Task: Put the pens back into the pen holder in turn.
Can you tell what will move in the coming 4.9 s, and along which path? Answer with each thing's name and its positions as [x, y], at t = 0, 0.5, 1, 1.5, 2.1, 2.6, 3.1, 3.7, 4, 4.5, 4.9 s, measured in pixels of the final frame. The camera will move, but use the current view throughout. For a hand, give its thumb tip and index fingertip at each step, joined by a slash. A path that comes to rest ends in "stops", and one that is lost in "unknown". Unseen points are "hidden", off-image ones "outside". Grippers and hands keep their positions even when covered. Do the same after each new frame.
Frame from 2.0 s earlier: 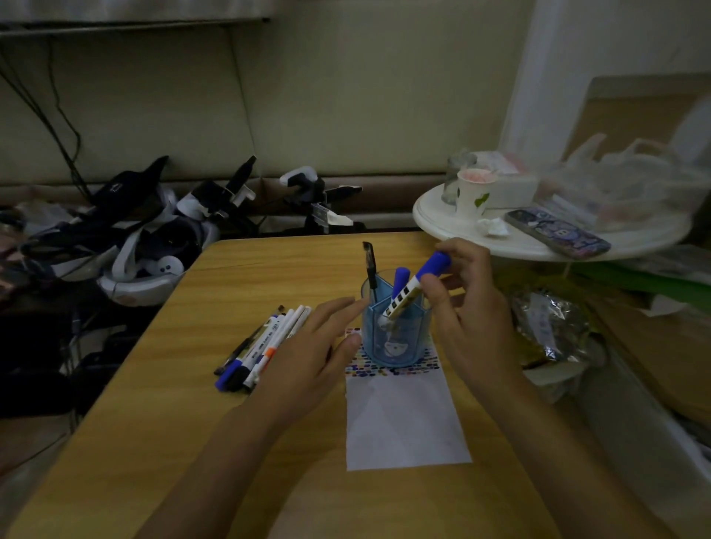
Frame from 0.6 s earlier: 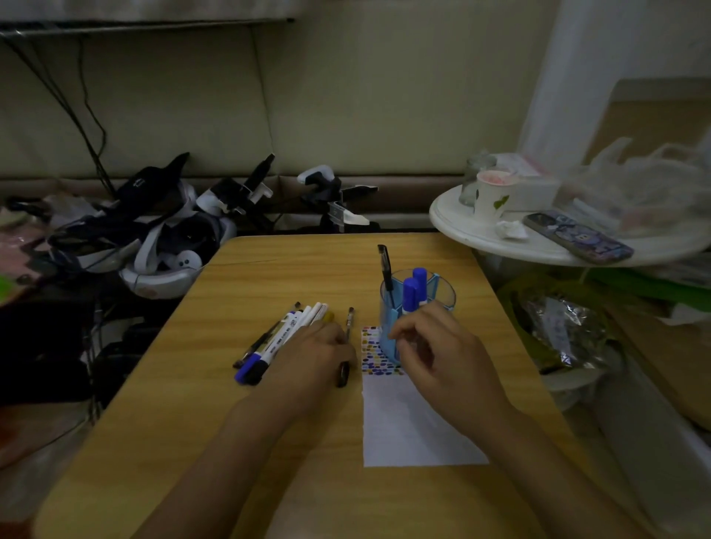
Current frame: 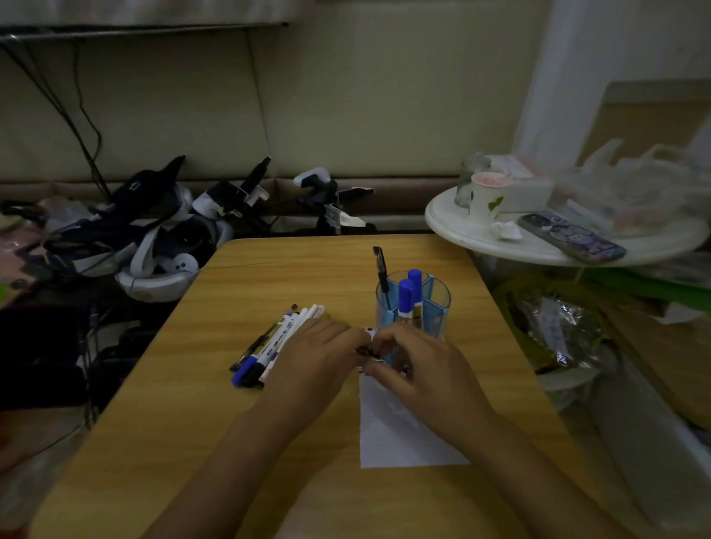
black gel pen: [369, 351] [426, 298] [460, 284] [428, 298] [419, 299] [416, 300] [425, 301] stops
black gel pen: hidden hidden hidden hidden [316, 378] [335, 380] [350, 386] [365, 326] [378, 328] [464, 285] [444, 288]
left hand: [362, 354]/[367, 347] [379, 342]/[377, 294] [375, 330]/[372, 293] [351, 334]/[383, 303] [299, 357]/[335, 348] [332, 366]/[352, 356] [332, 367]/[356, 368] [342, 331]/[354, 320] [359, 334]/[371, 324] [375, 341]/[383, 301] [369, 339]/[383, 299]
right hand: [361, 366]/[368, 350] [456, 289]/[453, 270] [481, 275]/[480, 241] [434, 293]/[429, 266] [418, 315]/[422, 269] [415, 320]/[417, 286] [419, 320]/[427, 269] [435, 313]/[438, 296] [402, 334]/[397, 314] [497, 267]/[485, 269] [458, 278]/[462, 248]

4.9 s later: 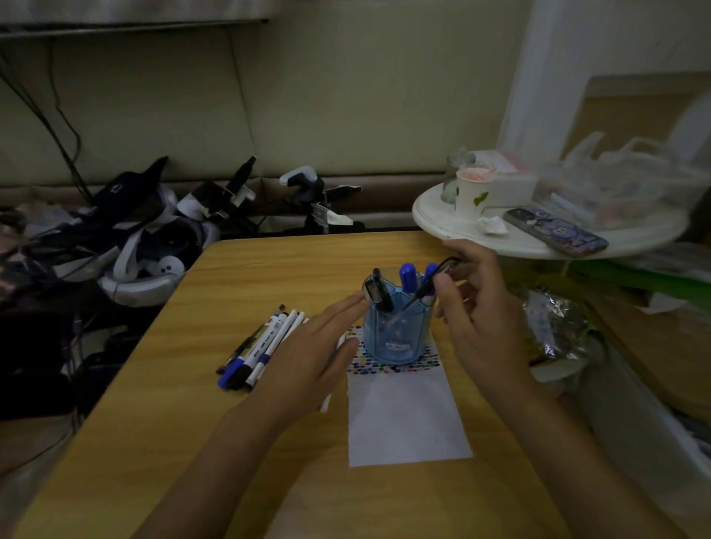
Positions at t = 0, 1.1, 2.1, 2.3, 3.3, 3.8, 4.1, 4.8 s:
blue rotating pen holder: [397, 323] [390, 322] [390, 322] [390, 322] [395, 322] [396, 323] [396, 323] [384, 316]
black gel pen: [428, 284] [392, 295] hidden hidden hidden hidden hidden hidden
thin white pen with pink band: [331, 383] [332, 371] [351, 356] [355, 334] [412, 300] [433, 285] [419, 292] [390, 297]
left hand: [356, 337]/[369, 296] [330, 366]/[352, 352] [344, 353]/[352, 352] [344, 340]/[355, 332] [358, 325]/[367, 300] [363, 329]/[374, 298] [360, 329]/[377, 302] [306, 348]/[341, 333]
right hand: [442, 274]/[445, 244] [414, 306]/[404, 268] [414, 312]/[408, 290] [382, 346]/[381, 315] [440, 278]/[429, 277] [465, 262]/[456, 254] [436, 274]/[428, 269] [410, 304]/[404, 281]

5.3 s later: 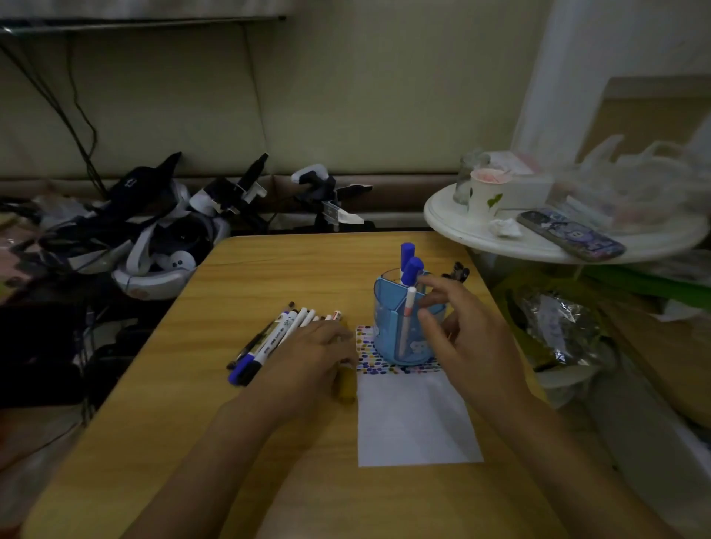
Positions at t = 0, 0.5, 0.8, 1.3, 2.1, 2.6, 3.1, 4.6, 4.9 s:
yellow marker: [345, 367] [370, 331] [388, 328] [442, 316] [465, 296] [472, 284] [442, 288] [414, 307] [414, 307]
left hand: [334, 362]/[363, 355] [367, 341]/[374, 318] [381, 336]/[389, 306] [375, 333]/[384, 299] [376, 335]/[386, 301] [372, 333]/[380, 295] [373, 331]/[382, 298] [293, 343]/[330, 331] [299, 354]/[336, 345]
right hand: [424, 311]/[420, 279] [391, 341]/[389, 313] [398, 319]/[401, 315] [458, 283]/[455, 292] [492, 260]/[482, 267] [514, 252]/[497, 250] [458, 261]/[453, 243] [423, 302]/[428, 264] [421, 304]/[427, 268]

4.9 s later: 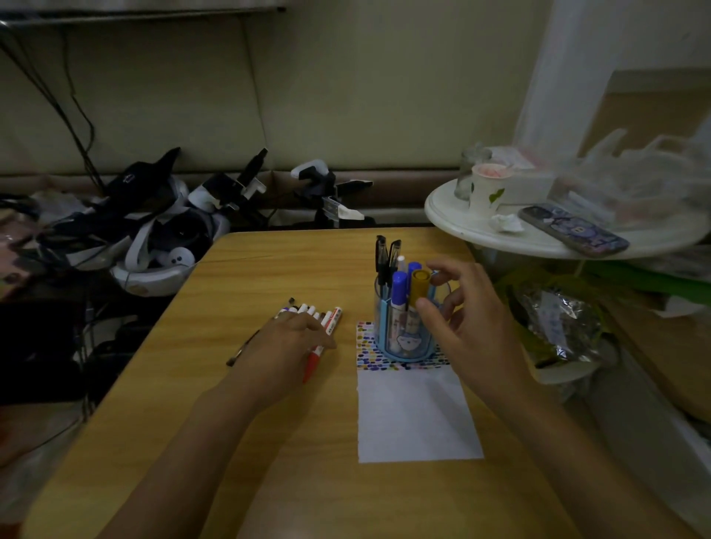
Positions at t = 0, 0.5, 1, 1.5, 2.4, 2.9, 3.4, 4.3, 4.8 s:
blue rotating pen holder: [405, 321] [405, 321] [405, 321] [405, 321] [407, 323] [407, 322] [402, 323] [410, 306] [410, 306]
red marker: [322, 345] [332, 350] [336, 326] [376, 335] [476, 264] [430, 274] [409, 310] [413, 298] [413, 298]
thin white pen with orange band: hidden hidden hidden hidden hidden hidden hidden [319, 350] [336, 361]
left hand: [299, 350]/[336, 342] [321, 349]/[347, 351] [343, 325]/[354, 316] [372, 342]/[382, 317] [371, 333]/[378, 285] [373, 328]/[381, 283] [373, 326]/[381, 285] [303, 364]/[329, 353] [323, 355]/[344, 353]
right hand: [423, 300]/[428, 263] [424, 303]/[428, 268] [432, 303]/[452, 288] [381, 341]/[384, 321] [509, 241]/[506, 234] [441, 250]/[444, 232] [413, 295]/[419, 269] [384, 336]/[378, 325] [373, 352]/[363, 342]

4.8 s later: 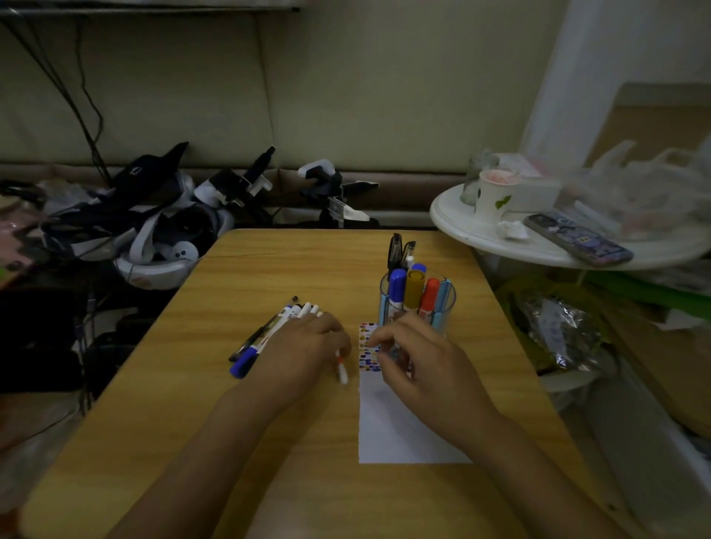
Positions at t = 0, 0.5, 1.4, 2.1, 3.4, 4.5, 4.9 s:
thin white pen with orange band: [339, 361] [380, 331] [455, 311] [473, 293] [423, 317] [423, 326] [423, 326]
left hand: [326, 354]/[347, 354] [373, 336]/[384, 323] [374, 322]/[387, 295] [380, 328]/[390, 294] [373, 340]/[386, 293] [301, 347]/[332, 332] [306, 355]/[337, 350]
right hand: [378, 353]/[368, 343] [383, 333]/[385, 320] [466, 277]/[462, 275] [488, 264]/[481, 250] [440, 292]/[435, 283] [442, 307]/[427, 296] [441, 310]/[424, 303]

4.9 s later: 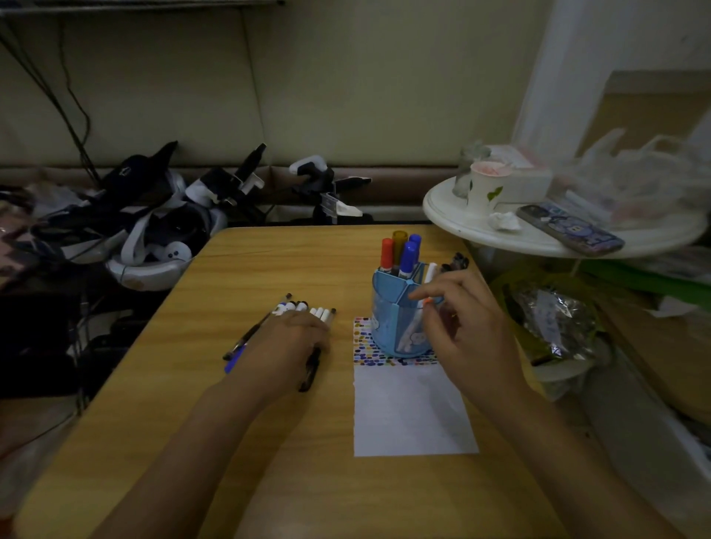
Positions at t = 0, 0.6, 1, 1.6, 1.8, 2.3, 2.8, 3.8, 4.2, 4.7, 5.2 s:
black gel pen: [315, 353] [318, 359] [331, 361] [379, 321] [431, 307] [490, 276] [470, 276] [410, 285] stops
thin white pen with green band: hidden hidden hidden hidden hidden hidden hidden hidden [313, 348] [315, 349] [341, 352]
left hand: [301, 351]/[331, 345] [313, 345]/[330, 350] [317, 350]/[340, 351] [369, 330]/[379, 316] [371, 325]/[384, 294] [368, 322]/[374, 281] [370, 323]/[378, 281] [359, 322]/[379, 284] [324, 315]/[346, 281] [295, 361]/[325, 348] [327, 348]/[340, 343]
right hand: [433, 302]/[415, 295] [432, 304]/[414, 297] [429, 308]/[413, 300] [396, 311]/[392, 311] [453, 276]/[443, 289] [515, 248]/[504, 257] [482, 257]/[474, 258] [425, 286]/[428, 263] [429, 294]/[441, 251] [435, 294]/[440, 256] [399, 325]/[390, 301]

